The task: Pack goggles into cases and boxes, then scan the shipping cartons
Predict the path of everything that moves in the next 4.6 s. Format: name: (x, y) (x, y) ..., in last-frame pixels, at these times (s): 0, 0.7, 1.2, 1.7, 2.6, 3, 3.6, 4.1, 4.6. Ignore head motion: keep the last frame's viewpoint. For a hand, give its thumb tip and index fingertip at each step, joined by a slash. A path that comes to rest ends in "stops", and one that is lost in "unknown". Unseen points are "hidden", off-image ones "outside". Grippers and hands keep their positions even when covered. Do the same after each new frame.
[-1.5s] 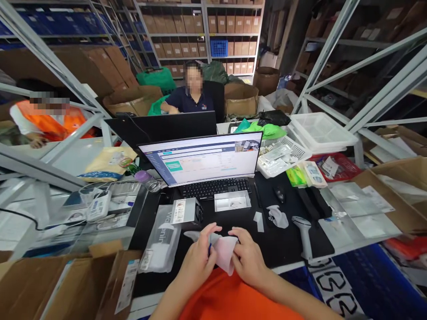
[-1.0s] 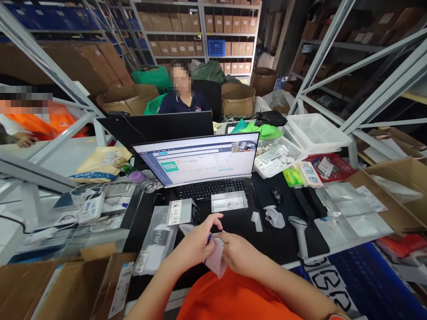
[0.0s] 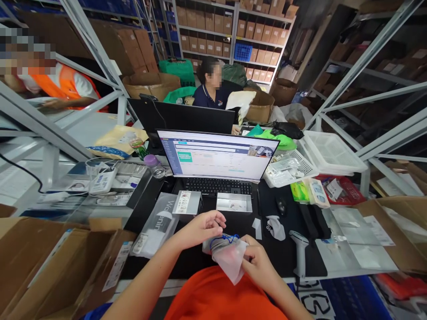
translucent goggles pouch with blue drawstring: (229, 256) (233, 241) (235, 234) (238, 234) (224, 232) (224, 226) (224, 223) stops
left hand: (224, 232)/(224, 224) (211, 231)/(210, 223) (228, 231)/(229, 234) (230, 243)/(225, 255) (227, 238)/(227, 239) (228, 239)/(228, 238) (226, 240)/(230, 240) (227, 237)/(229, 239) (227, 232)/(224, 237)
right hand: (236, 256)/(237, 268) (239, 248)/(238, 257) (239, 248)/(235, 238) (239, 248)/(242, 265) (225, 256)/(225, 260) (233, 246)/(228, 243) (230, 241)/(227, 241) stops

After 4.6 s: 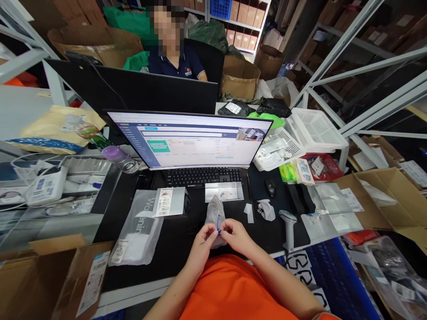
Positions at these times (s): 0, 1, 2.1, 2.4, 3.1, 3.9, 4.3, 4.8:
translucent goggles pouch with blue drawstring: (216, 217) (215, 220) (214, 220) (214, 220) (216, 230) (213, 239) (213, 267) (215, 261)
left hand: (219, 230)/(217, 235) (208, 221)/(206, 222) (215, 229)/(210, 223) (216, 231)/(212, 223) (223, 219)/(225, 224) (206, 230)/(211, 236) (221, 262)/(227, 252) (221, 262)/(223, 256)
right hand: (222, 233)/(221, 235) (214, 242)/(211, 246) (213, 232)/(212, 228) (212, 234)/(215, 233) (226, 209)/(229, 214) (222, 228)/(220, 230) (223, 254)/(224, 253) (225, 250)/(225, 253)

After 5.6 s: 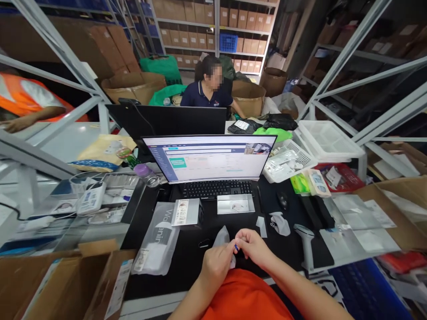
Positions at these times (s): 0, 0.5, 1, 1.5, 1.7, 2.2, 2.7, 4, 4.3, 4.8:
translucent goggles pouch with blue drawstring: (223, 242) (228, 251) (232, 269) (234, 267) (233, 267) (232, 270) (232, 265) (234, 252) (215, 244) (211, 244)
left hand: (231, 251)/(239, 242) (233, 245)/(232, 258) (233, 247)/(234, 254) (234, 248)/(237, 247) (234, 252)/(237, 248) (232, 256)/(240, 242) (235, 244)/(234, 248) unknown
right hand: (232, 239)/(235, 244) (238, 252)/(234, 240) (232, 263)/(231, 253) (237, 244)/(237, 248) (239, 242)/(239, 246) (244, 240)/(243, 244) (246, 247)/(240, 234) (247, 236)/(242, 237) (237, 242)/(233, 226) (221, 249)/(222, 260)

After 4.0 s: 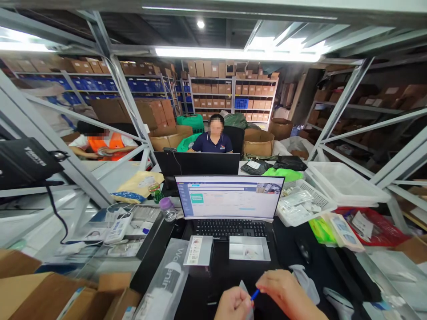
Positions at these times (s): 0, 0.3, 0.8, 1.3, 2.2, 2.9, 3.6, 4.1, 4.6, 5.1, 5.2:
translucent goggles pouch with blue drawstring: (247, 304) (227, 286) (223, 288) (219, 294) (251, 301) (244, 284) (234, 293) (234, 304) (242, 308) (241, 303) (239, 304)
black zippered goggles case: hidden (240, 309) (240, 309) (240, 309) (240, 309) (236, 293) outside outside (237, 319) (241, 314) (240, 316)
right hand: (260, 284)/(255, 285) (251, 293)/(246, 272) (233, 296)/(234, 314) outside outside/(254, 291) (254, 284)/(247, 275) (238, 309)/(240, 291) outside/(231, 296) outside/(253, 314) outside/(244, 303) outside/(242, 304)

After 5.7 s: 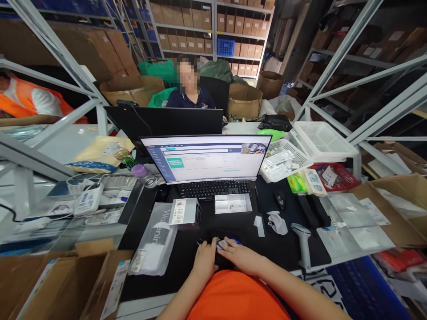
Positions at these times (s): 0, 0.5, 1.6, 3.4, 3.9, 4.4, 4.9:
black zippered goggles case: (223, 257) (226, 259) (232, 248) hidden (208, 248) (222, 248) (225, 254)
left hand: (212, 265)/(216, 239) (213, 267)/(223, 241) (217, 256)/(224, 232) unknown
right hand: (233, 265)/(215, 250) (237, 267)/(219, 256) (250, 265)/(240, 244) unknown

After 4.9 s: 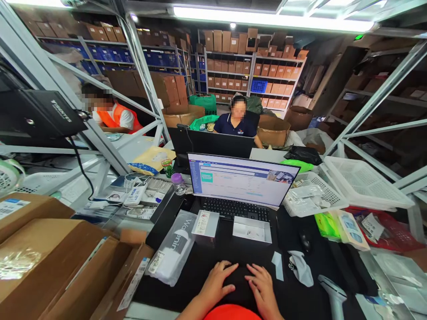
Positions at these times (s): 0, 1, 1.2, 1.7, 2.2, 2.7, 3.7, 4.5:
black zippered goggles case: (238, 284) (257, 284) (263, 289) (286, 272) (296, 262) (249, 264) (245, 262) (245, 261)
white inner box tray: (252, 229) (252, 229) (252, 229) (252, 229) (250, 237) (244, 262) stops
box sleeve with goggles picture: (206, 226) (206, 226) (206, 226) (206, 226) (206, 226) (206, 226) (206, 226) (198, 239)
left hand: (232, 292)/(238, 265) (242, 311)/(257, 263) (246, 309)/(262, 267) (248, 258)/(246, 235) (236, 245)/(240, 247) (227, 276)/(229, 273) (230, 273)/(232, 261) (184, 242)/(174, 235)
right hand: (251, 282)/(245, 279) (268, 250)/(263, 258) (278, 259)/(270, 255) (298, 283)/(304, 265) (317, 267)/(318, 254) (263, 260)/(267, 245) (251, 287)/(256, 265) (258, 283)/(262, 281)

